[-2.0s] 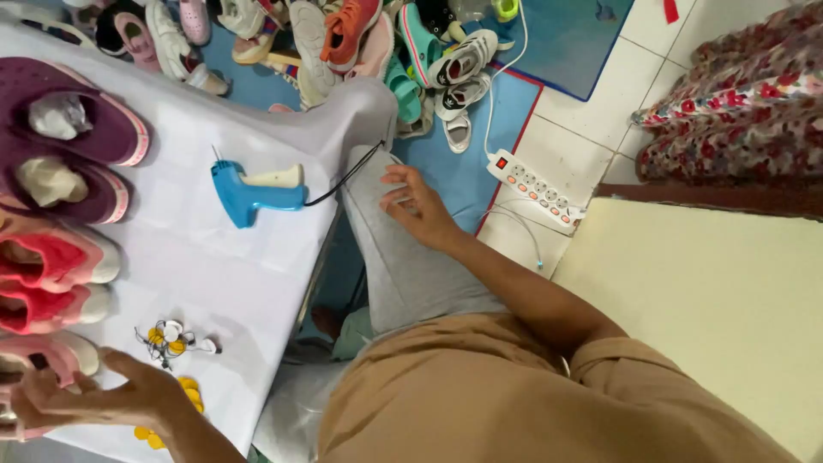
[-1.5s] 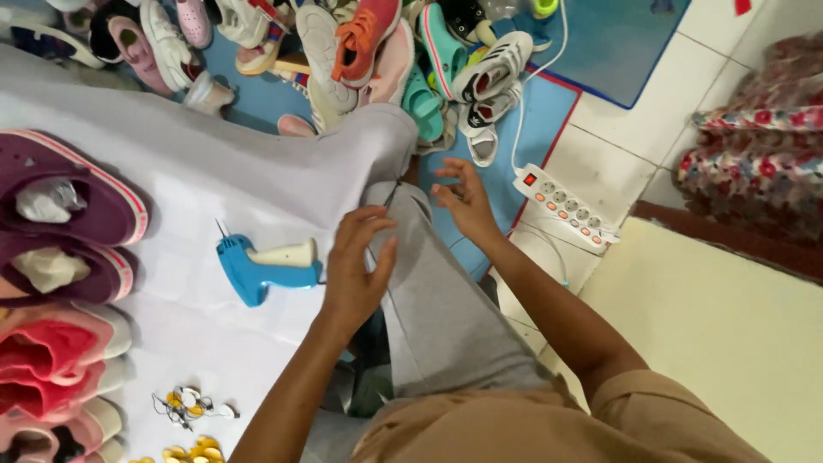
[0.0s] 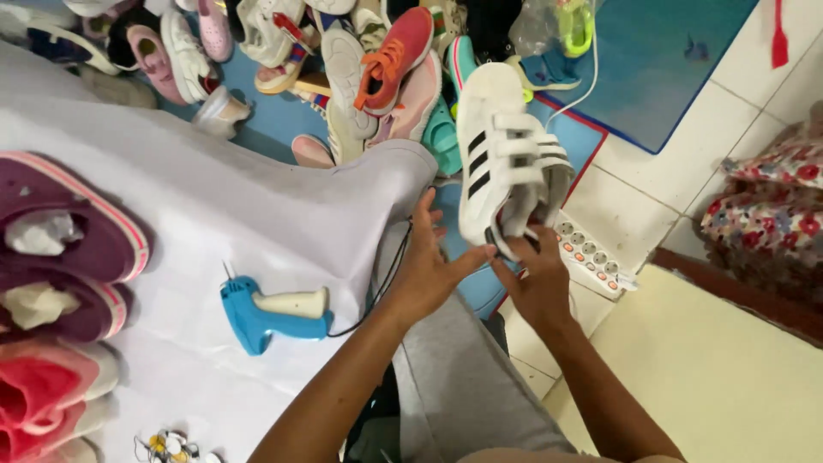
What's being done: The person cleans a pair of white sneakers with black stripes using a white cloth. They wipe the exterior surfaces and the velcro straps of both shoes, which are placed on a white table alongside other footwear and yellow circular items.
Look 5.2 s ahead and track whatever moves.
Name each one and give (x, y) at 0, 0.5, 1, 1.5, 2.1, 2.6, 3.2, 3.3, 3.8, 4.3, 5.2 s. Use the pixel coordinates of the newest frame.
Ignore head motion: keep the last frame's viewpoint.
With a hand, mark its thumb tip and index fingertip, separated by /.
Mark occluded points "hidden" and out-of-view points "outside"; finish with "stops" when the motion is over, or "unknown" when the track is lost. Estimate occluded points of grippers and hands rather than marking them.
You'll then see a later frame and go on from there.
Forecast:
white sneaker with black stripes (right foot): (498, 157) (368, 272) (302, 393) (341, 402) outside outside (215, 378) (220, 371) (226, 365) (227, 359) (202, 386)
white sneaker with black stripes (left foot): (550, 180) outside outside (202, 385) (202, 411) (202, 411) (202, 411) (202, 411) (202, 411) (223, 373) (242, 373)
blue tagging gun: (266, 315) (266, 315) (266, 315) (266, 315) (266, 315) (266, 315) (266, 315) (260, 259) (251, 208) (246, 224) (246, 224)
white round tag with black string: (211, 458) (211, 458) (211, 458) (211, 458) (122, 461) hidden hidden hidden hidden hidden hidden
left hand: (490, 245)/(429, 188) (338, 362)/(291, 299) (262, 401)/(233, 377) (272, 304)/(246, 297) (221, 368)/(193, 360) (215, 423)/(241, 377) (270, 397)/(231, 391) (276, 394)/(234, 389) (276, 397)/(237, 390) (286, 384)/(239, 379) (265, 364)/(204, 372)
right hand: (491, 261)/(504, 242) (433, 363)/(460, 341) (421, 398)/(445, 381) (451, 426)/(469, 441) outside outside (254, 329)/(239, 320) (291, 276)/(261, 249) (290, 199)/(235, 200) (296, 359)/(260, 308) (217, 432)/(194, 415)

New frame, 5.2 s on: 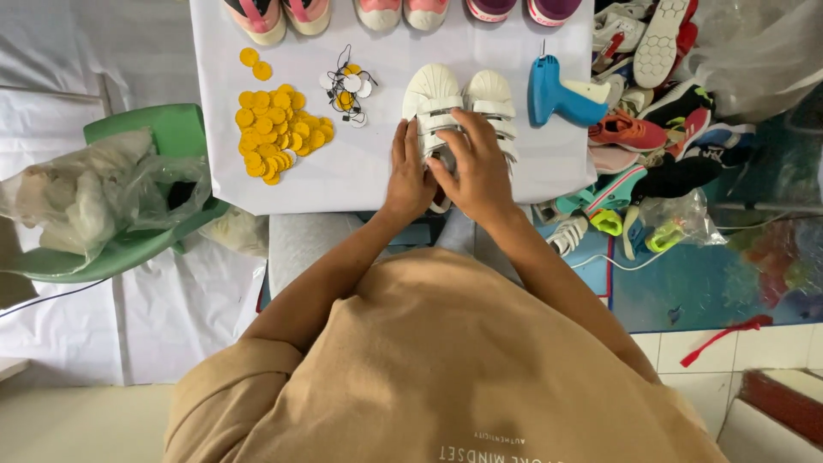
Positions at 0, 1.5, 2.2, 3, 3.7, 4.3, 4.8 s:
white sneaker with black stripes (right foot): (432, 126) (436, 148) (435, 157) stops
left hand: (431, 168)/(414, 119) (434, 176)/(415, 134) (453, 176)/(417, 115) (442, 170)/(415, 114) stops
right hand: (428, 158)/(439, 133) (465, 130)/(457, 135) (434, 150)/(440, 135) (439, 169)/(440, 157) (438, 174)/(439, 164) stops

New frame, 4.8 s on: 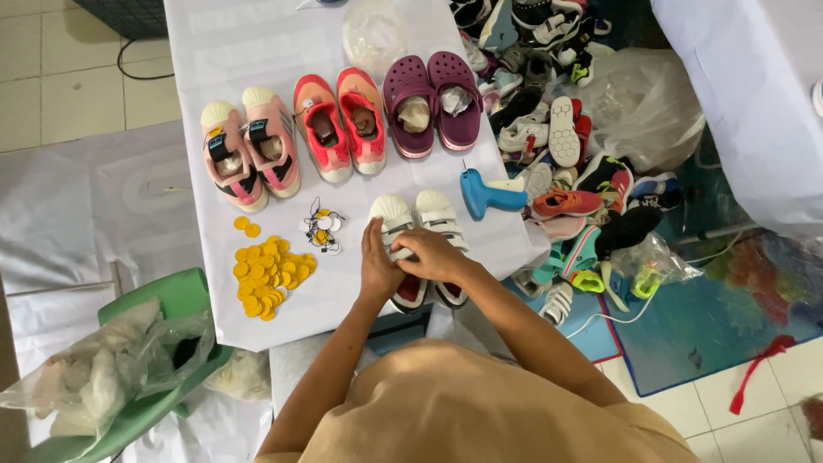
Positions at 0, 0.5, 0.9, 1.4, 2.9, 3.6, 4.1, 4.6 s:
right hand: (401, 263)/(398, 255) (406, 265)/(392, 253) (407, 255)/(392, 251) (401, 234)/(397, 218) (426, 197)/(437, 212) (388, 229)/(384, 223) (388, 233)/(387, 227) (405, 200)/(401, 205)

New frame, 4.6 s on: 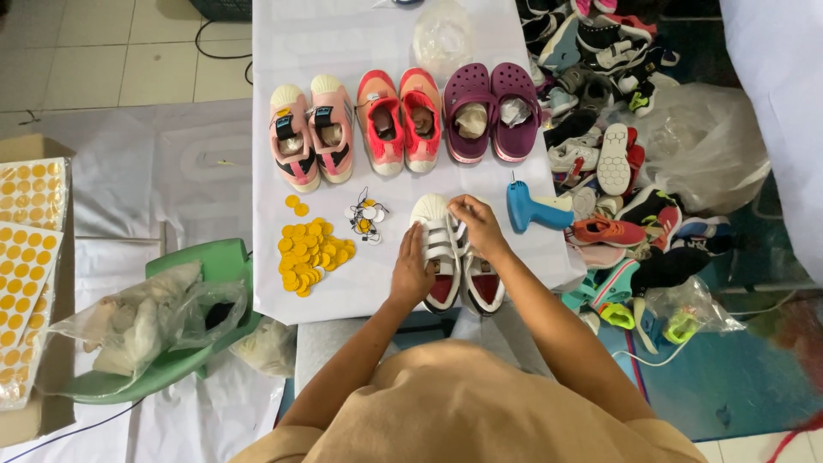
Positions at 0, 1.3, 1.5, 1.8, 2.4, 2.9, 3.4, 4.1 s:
left hand: (429, 265)/(419, 226) (444, 230)/(438, 223) (434, 226)/(433, 221) (422, 226)/(424, 220) (422, 224)/(422, 219) (420, 213)/(413, 218) (426, 213)/(423, 235) (442, 226)/(444, 230)
right hand: (451, 206)/(445, 210) (452, 217)/(454, 213) (457, 214)/(452, 210) (455, 215)/(448, 210) (438, 225)/(437, 210) (438, 224)/(434, 207) (445, 222)/(439, 207) (447, 215)/(439, 204)

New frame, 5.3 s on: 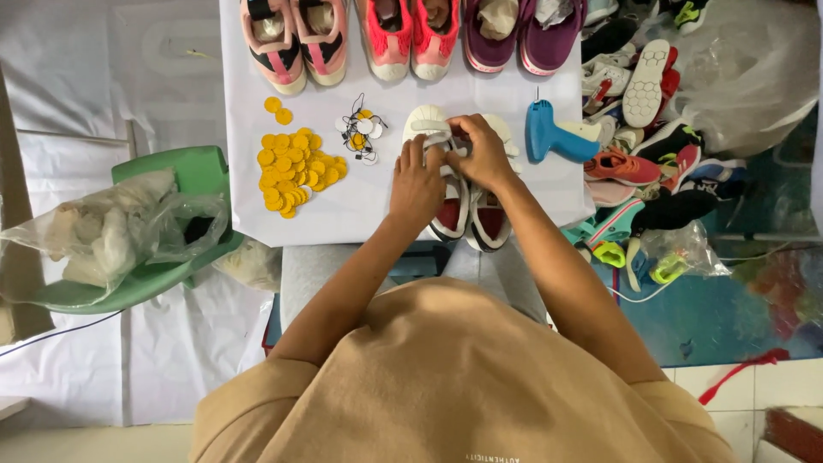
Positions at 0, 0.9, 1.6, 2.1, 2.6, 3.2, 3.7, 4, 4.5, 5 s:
left hand: (436, 178)/(435, 157) (444, 184)/(437, 168) (440, 163)/(423, 162) (434, 163)/(422, 161) (433, 162)/(429, 165) (418, 164)/(420, 172) (391, 150)/(398, 158) (401, 151)/(414, 148) (437, 166)/(438, 140) (419, 167)/(414, 147)
right hand: (443, 156)/(444, 125) (449, 147)/(447, 124) (447, 149)/(443, 121) (447, 149)/(445, 123) (449, 148)/(444, 125) (451, 148)/(445, 124) (458, 147)/(449, 122) (453, 145)/(445, 125) (444, 146)/(442, 124) (458, 142)/(446, 124)

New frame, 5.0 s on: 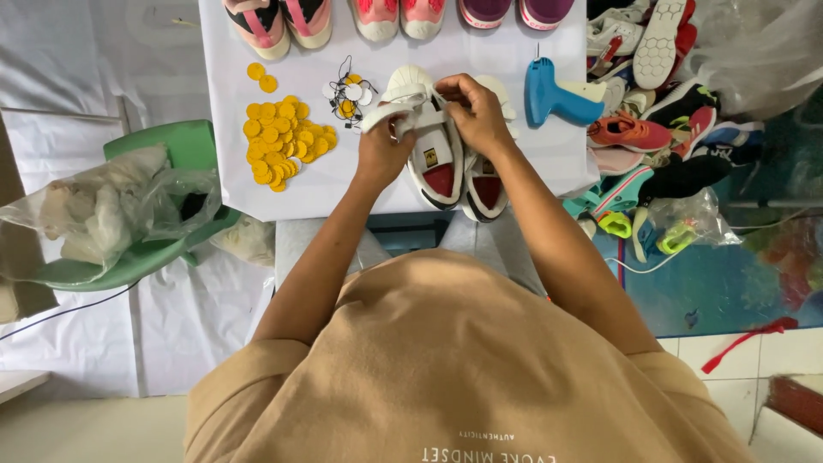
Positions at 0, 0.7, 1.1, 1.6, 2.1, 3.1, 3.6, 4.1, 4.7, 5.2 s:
left hand: (411, 136)/(404, 116) (415, 125)/(407, 111) (383, 117)/(386, 122) (454, 172)/(458, 175) (503, 120)/(502, 114) (472, 105)/(483, 96) (499, 128)/(494, 126) (455, 95)/(462, 100) (505, 165)/(496, 159) (483, 129)/(483, 127)
right hand: (451, 108)/(437, 88) (444, 106)/(437, 92) (453, 108)/(443, 91) (519, 117)/(536, 107) (501, 163)/(509, 131) (498, 176)/(514, 132) (495, 173)/(504, 137) (496, 170)/(504, 134) (492, 167)/(503, 137) (488, 167)/(501, 140)

